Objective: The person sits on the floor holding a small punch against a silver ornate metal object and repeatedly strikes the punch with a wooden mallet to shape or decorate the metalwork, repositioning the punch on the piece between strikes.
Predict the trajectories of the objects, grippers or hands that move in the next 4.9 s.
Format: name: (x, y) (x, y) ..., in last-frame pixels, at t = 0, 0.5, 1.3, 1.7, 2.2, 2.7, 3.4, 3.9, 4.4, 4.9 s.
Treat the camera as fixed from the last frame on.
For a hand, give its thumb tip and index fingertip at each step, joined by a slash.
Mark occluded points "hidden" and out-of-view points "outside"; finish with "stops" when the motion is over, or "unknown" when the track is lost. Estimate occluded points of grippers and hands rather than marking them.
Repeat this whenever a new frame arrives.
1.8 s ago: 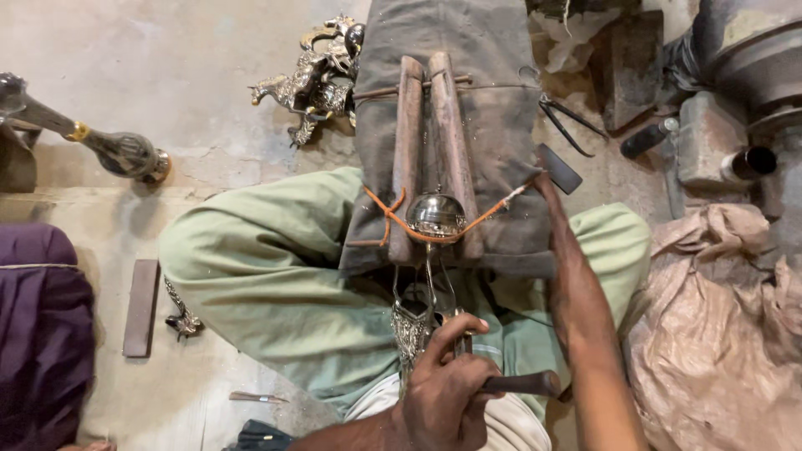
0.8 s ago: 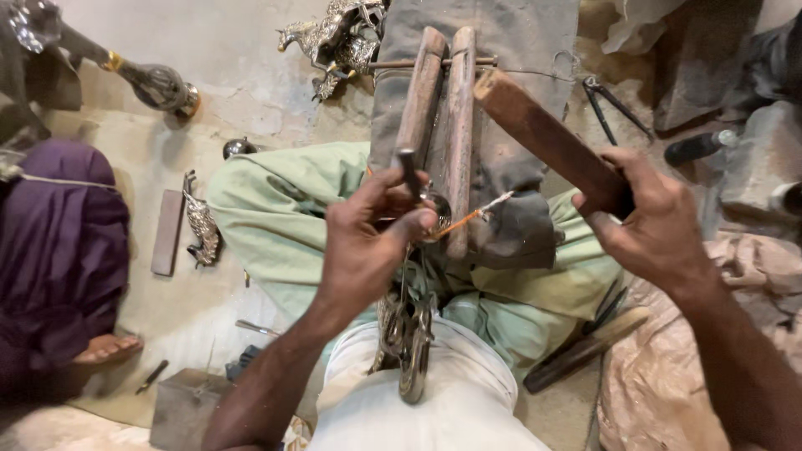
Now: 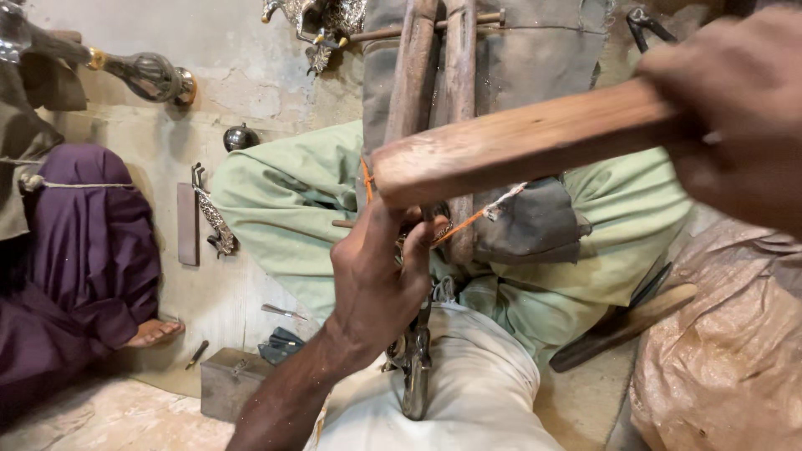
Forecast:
small dark metal punch: (425, 173) (438, 166) (478, 186) (432, 207) (400, 199) (426, 180) (483, 198) (422, 181) (400, 212) (384, 192)
wooden bar mallet: (539, 140) (596, 119) (609, 134) (552, 135) (543, 50) (566, 130) (700, 109) (584, 29) (503, 128) (469, 29)
left hand: (423, 221)/(415, 178) (436, 206)/(452, 142) (427, 215)/(481, 164) (422, 230)/(424, 191) (411, 219)/(396, 182) (421, 215)/(415, 152) (444, 216)/(492, 177) (419, 215)/(418, 164) (411, 232)/(394, 196) (413, 218)/(388, 176)
right hand: (666, 125)/(634, 91) (654, 188)/(663, 136) (618, 205)/(639, 165) (652, 147)/(656, 72) (640, 127)/(630, 59) (679, 168)/(649, 107) (618, 173)/(646, 147) (656, 109)/(643, 47) (662, 102)/(605, 25) (632, 88)/(581, 15)

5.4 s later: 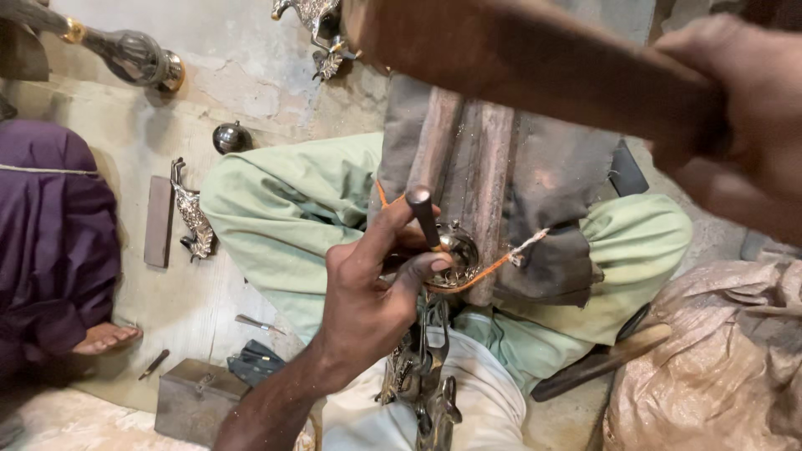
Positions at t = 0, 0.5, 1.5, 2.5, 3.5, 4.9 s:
small dark metal punch: (426, 220) (501, 241) (415, 214) (411, 208) (468, 230) (395, 192)
wooden bar mallet: (539, 69) (610, 152) (556, 44) (528, 115) (602, 162) (565, 2)
left hand: (438, 258)/(428, 203) (465, 261)/(517, 216) (434, 257)/(418, 210) (429, 250)/(419, 196) (449, 257)/(490, 199) (419, 239)/(403, 178)
right hand: (684, 150)/(642, 85) (637, 184)/(663, 164) (670, 120)/(623, 70) (652, 102)/(609, 48) (670, 156)/(692, 141) (642, 63)/(567, 26)

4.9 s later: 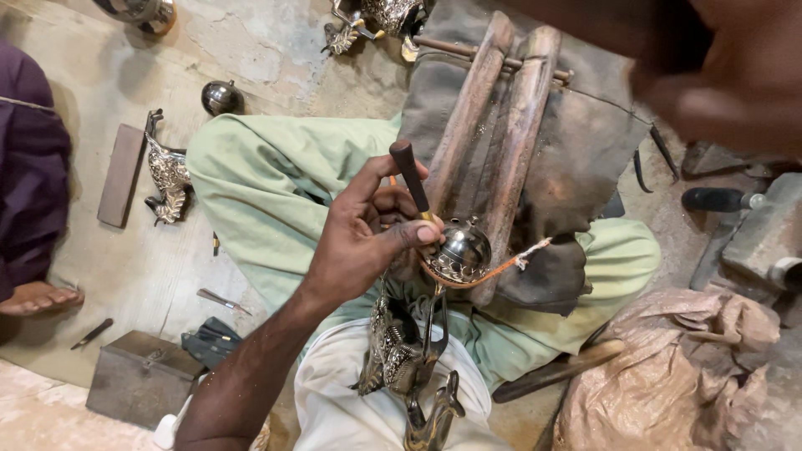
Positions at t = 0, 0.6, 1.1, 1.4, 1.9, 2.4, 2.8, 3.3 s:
small dark metal punch: (412, 180) (450, 184) (480, 206) (476, 200) (418, 176) (424, 173) (442, 168) (441, 172)
wooden bar mallet: (608, 23) (630, 66) (640, 106) (645, 127) (546, 29) (536, 76) (564, 31) (577, 31)
left hand: (432, 231)/(421, 167) (448, 236)/(470, 166) (455, 236)/(506, 183) (457, 238)/(491, 176) (437, 230)/(430, 158) (434, 219)/(432, 156) (441, 219)/(457, 154) (440, 226)/(460, 163)
right hand: (667, 94)/(605, 46) (672, 128)/(683, 80) (706, 136)/(720, 108) (697, 135)/(690, 114) (662, 80)/(613, 34) (662, 75)/(629, 28) (673, 89)/(652, 25) (665, 102)/(629, 37)

